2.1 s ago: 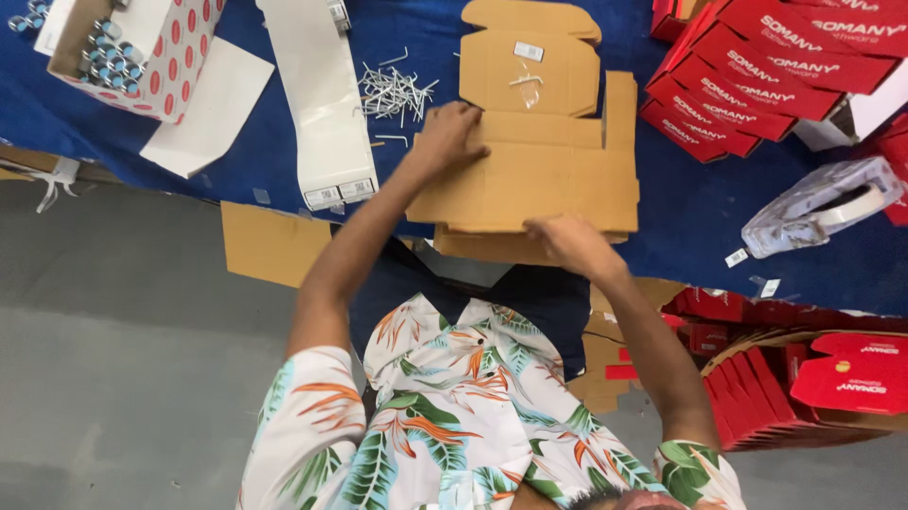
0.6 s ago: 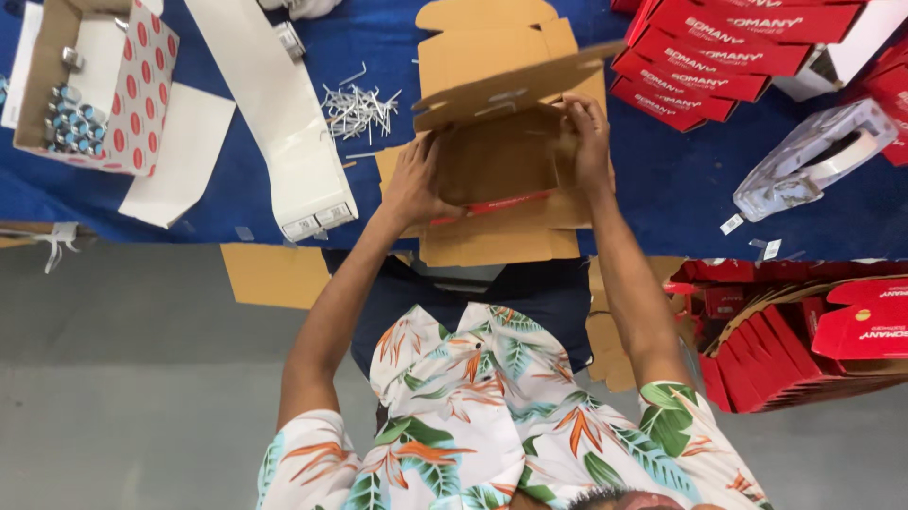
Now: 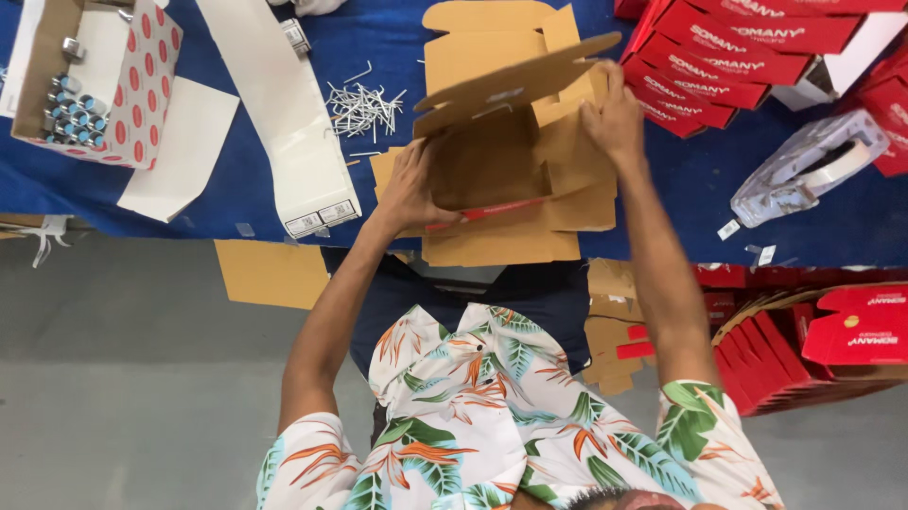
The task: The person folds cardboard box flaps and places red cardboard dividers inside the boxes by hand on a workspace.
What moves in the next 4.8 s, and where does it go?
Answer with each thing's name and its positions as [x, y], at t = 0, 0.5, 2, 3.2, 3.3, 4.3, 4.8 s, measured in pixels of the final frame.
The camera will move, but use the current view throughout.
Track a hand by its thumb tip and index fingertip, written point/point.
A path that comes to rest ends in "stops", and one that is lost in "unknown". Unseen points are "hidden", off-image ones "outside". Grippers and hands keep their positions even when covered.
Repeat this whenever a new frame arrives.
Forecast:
red and brown cardboard box: [497, 153] [476, 149] [468, 146] [485, 145] [485, 148] outside outside
left hand: [463, 217]/[444, 130] [462, 216]/[431, 122] [412, 157]/[414, 150] [444, 150]/[423, 151] [456, 156]/[426, 157] outside outside
right hand: [587, 105]/[597, 75] [497, 176]/[512, 131] [421, 209]/[439, 191] [454, 157]/[452, 132] [463, 151]/[457, 129] unknown

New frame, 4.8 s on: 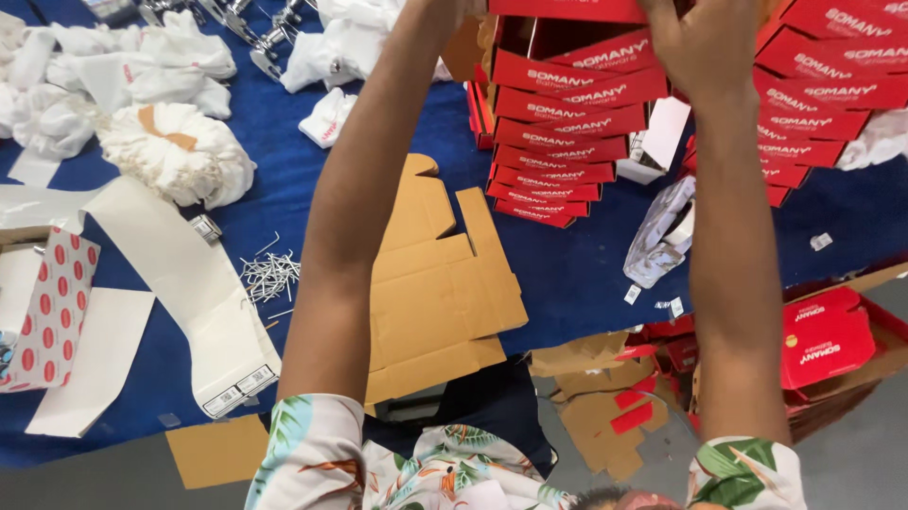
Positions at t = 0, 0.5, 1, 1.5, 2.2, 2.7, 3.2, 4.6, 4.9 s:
red and brown cardboard box: [570, 7] [569, 2] outside [566, 18] hidden hidden hidden hidden hidden
long white label backing strip: [184, 283] [184, 283] [184, 283] [184, 283] [184, 283] [205, 346] [191, 335] [171, 316] [171, 316]
small barcode sticker: [223, 401] [223, 401] [223, 401] [223, 401] [223, 401] [223, 401] hidden [372, 261] [402, 213]
left hand: outside outside outside outside [434, 213]/[420, 198] [241, 401]/[210, 405] [221, 387]/[239, 377] [200, 379]/[179, 374] [351, 302]/[328, 283]

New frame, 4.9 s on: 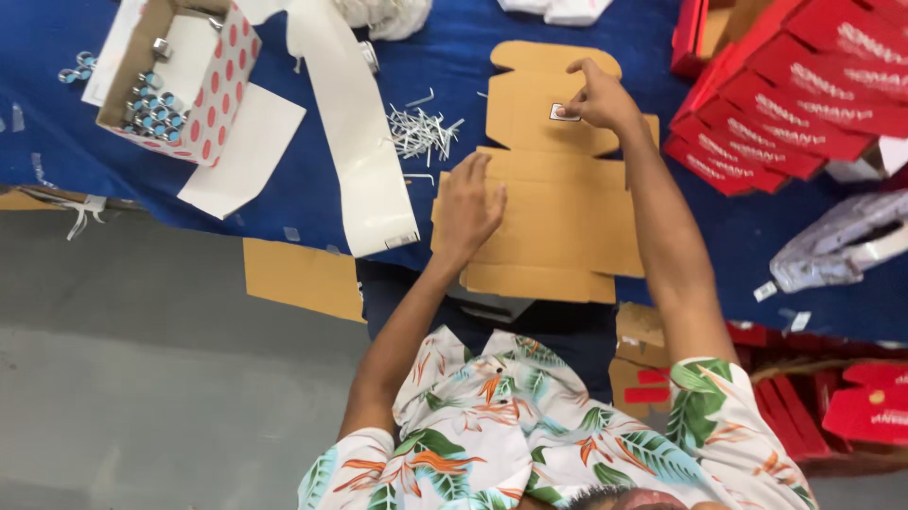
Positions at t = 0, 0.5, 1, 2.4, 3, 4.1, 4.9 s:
small barcode sticker: [565, 112] [549, 88] [550, 97] [526, 97] stops
small metal hex key: hidden hidden hidden [500, 132] [531, 135] stops
left hand: [500, 188]/[484, 157] [508, 175]/[488, 142] [422, 137]/[421, 126] [506, 131]/[503, 125] [524, 130]/[515, 128] [515, 139]/[517, 135] [512, 142]/[508, 141]
right hand: [559, 115]/[573, 72] [533, 85]/[573, 45] [561, 99]/[569, 80] outside outside [824, 318]/[824, 325] [805, 271]/[798, 274]

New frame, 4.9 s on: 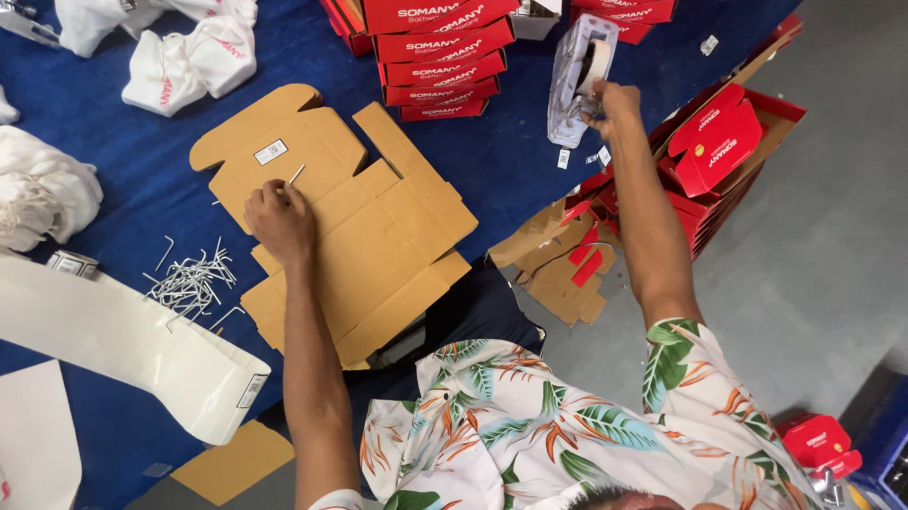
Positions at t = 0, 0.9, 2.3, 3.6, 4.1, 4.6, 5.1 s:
red and brown cardboard box: [352, 234] [352, 234] [344, 212] [343, 209] [341, 197] [350, 192] [333, 182]
small metal hex key: [295, 176] [293, 169] [276, 168] [288, 150] stops
left hand: [287, 187]/[283, 188] [285, 179]/[281, 181] [271, 146]/[219, 126] [254, 345]/[219, 345] [314, 223]/[251, 197] [290, 213]/[273, 200] [292, 217]/[270, 176]
right hand: [594, 80]/[592, 86] [582, 110]/[575, 115] [277, 155]/[292, 129] [368, 213]/[393, 144] [401, 288]/[354, 232] [410, 238]/[384, 237] [396, 230]/[366, 223]

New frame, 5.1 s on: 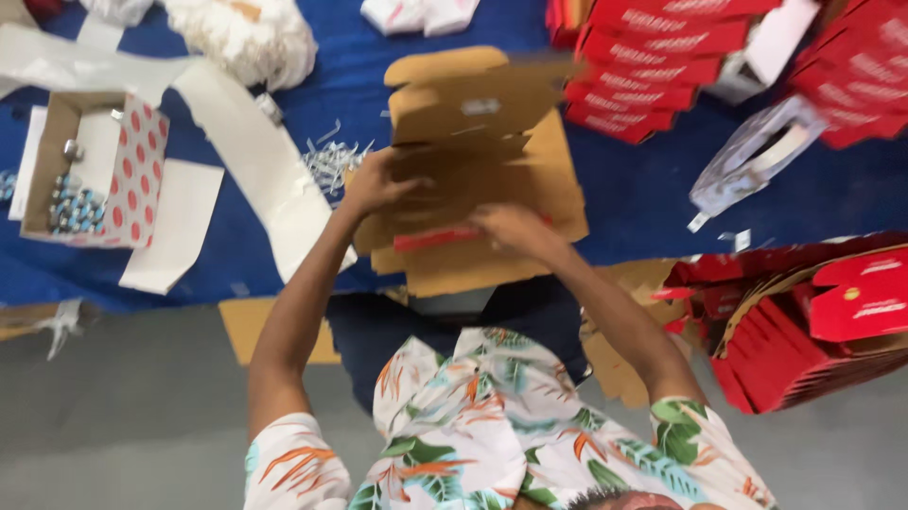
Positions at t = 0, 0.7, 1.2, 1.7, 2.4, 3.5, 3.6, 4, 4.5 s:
red and brown cardboard box: [461, 177] [451, 209] [446, 205] [460, 189] [454, 196] [442, 180] [442, 180] [443, 186] [434, 187]
left hand: [424, 186]/[425, 147] [423, 267]/[396, 193] [440, 254]/[406, 179] [447, 254]/[415, 178] [437, 258]/[400, 180] [440, 247]/[399, 177] [439, 244]/[400, 176] [448, 217]/[397, 168] [389, 195]/[389, 193]
right hand: [494, 240]/[473, 223] [486, 188]/[479, 178] [502, 171]/[480, 168] [506, 178]/[534, 165] [506, 141]/[524, 139] [478, 164]/[486, 141] [481, 165]/[490, 140] [482, 162]/[488, 141] [474, 182]/[475, 140]

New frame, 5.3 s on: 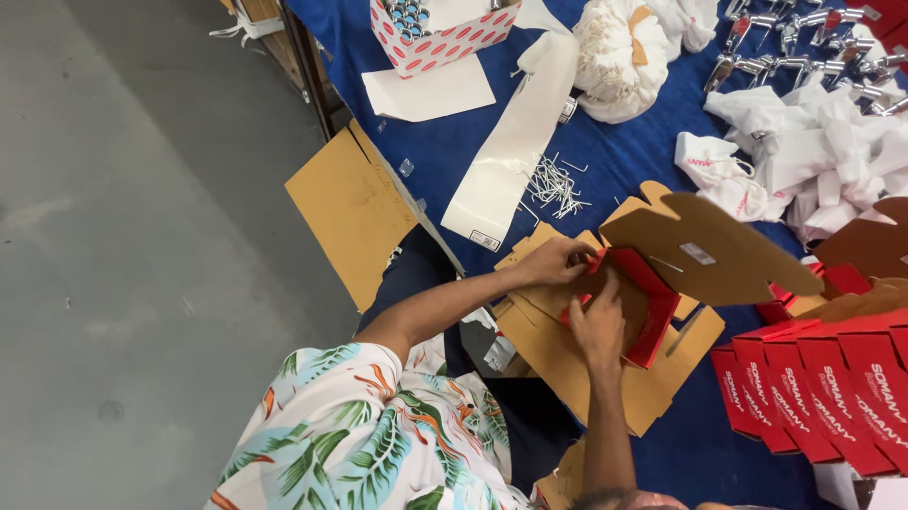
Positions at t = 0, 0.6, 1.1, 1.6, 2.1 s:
left hand: [583, 266]/[595, 254] [566, 262]/[565, 239] [615, 255]/[604, 260] [618, 274]/[606, 247] [607, 285]/[604, 254]
right hand: [577, 299]/[609, 268] [570, 289]/[587, 262] [608, 283]/[589, 284] [626, 285]/[627, 254] [628, 276]/[641, 271]

